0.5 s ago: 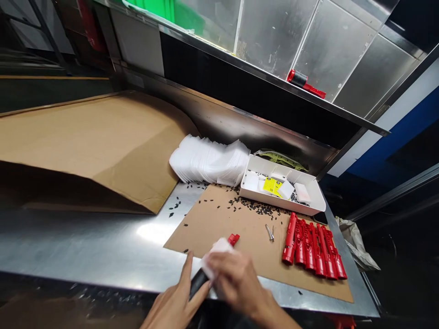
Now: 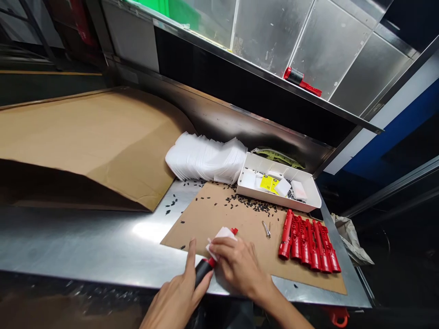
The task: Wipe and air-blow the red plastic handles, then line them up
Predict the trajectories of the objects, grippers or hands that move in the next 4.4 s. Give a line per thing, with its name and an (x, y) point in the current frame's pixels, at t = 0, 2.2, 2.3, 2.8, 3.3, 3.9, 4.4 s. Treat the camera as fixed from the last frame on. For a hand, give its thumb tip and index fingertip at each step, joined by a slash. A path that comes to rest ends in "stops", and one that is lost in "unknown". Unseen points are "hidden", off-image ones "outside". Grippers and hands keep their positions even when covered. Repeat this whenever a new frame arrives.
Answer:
red plastic handle with black grip: (212, 260) hidden hidden hidden outside outside (251, 322)
white wiping cloth: (222, 240) (274, 166) stops
orange air blow gun: (337, 315) (337, 315) (337, 315) outside outside outside outside
right hand: (214, 258)/(202, 254) outside (335, 318)/(332, 308) outside outside outside outside

